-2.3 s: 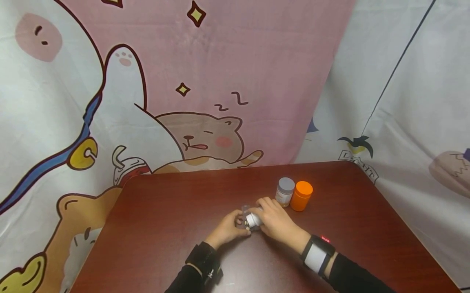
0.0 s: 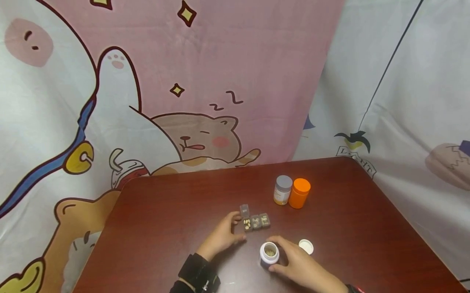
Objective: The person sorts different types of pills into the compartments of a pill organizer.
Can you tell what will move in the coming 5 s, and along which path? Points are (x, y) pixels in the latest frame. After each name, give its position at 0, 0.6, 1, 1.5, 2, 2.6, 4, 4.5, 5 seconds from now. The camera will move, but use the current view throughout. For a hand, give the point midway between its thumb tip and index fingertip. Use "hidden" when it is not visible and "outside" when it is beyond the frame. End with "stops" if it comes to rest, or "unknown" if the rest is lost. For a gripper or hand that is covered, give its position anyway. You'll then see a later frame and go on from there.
white bottle cap: (306, 247) (306, 247) (305, 246) (296, 239) (272, 246) (270, 248) stops
left hand: (242, 227) (261, 253) (270, 256) stops
right hand: (268, 257) (290, 253) (298, 250) (290, 241) (274, 250) (269, 251) (268, 254) stops

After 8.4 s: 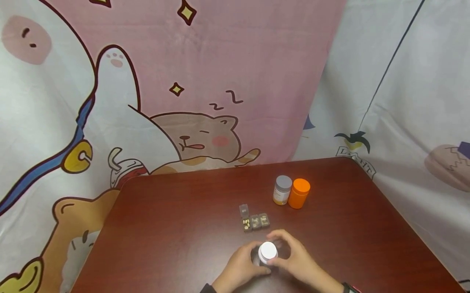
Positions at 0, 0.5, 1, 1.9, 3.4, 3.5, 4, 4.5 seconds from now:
white pill bottle with dark label: (267, 256) (267, 256) (268, 256) (318, 214) (321, 207) stops
white bottle cap: (269, 250) (269, 250) (270, 250) (322, 207) (325, 201) (323, 200) (327, 201) (327, 201)
left hand: (267, 261) (268, 262) (268, 263) (246, 236) (246, 216) (246, 217) (247, 220) (251, 239)
right hand: (267, 252) (270, 256) (270, 255) (321, 208) (320, 200) (313, 200) (261, 234) (261, 236)

